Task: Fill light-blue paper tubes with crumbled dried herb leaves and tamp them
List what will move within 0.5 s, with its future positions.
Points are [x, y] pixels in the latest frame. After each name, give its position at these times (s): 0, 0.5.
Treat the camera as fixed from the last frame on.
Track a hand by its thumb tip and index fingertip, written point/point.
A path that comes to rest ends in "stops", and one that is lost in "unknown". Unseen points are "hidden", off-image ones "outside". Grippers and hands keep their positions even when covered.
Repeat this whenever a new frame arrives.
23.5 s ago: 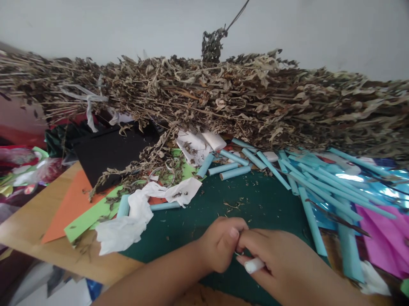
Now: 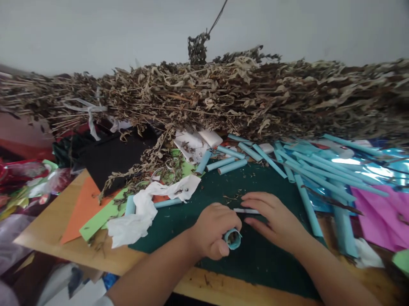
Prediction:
white tamping stick: [249, 212] [262, 209]
left hand: [227, 255]/[236, 236] [240, 252]/[242, 224]
right hand: [247, 216]/[242, 206] [242, 230]/[236, 235]

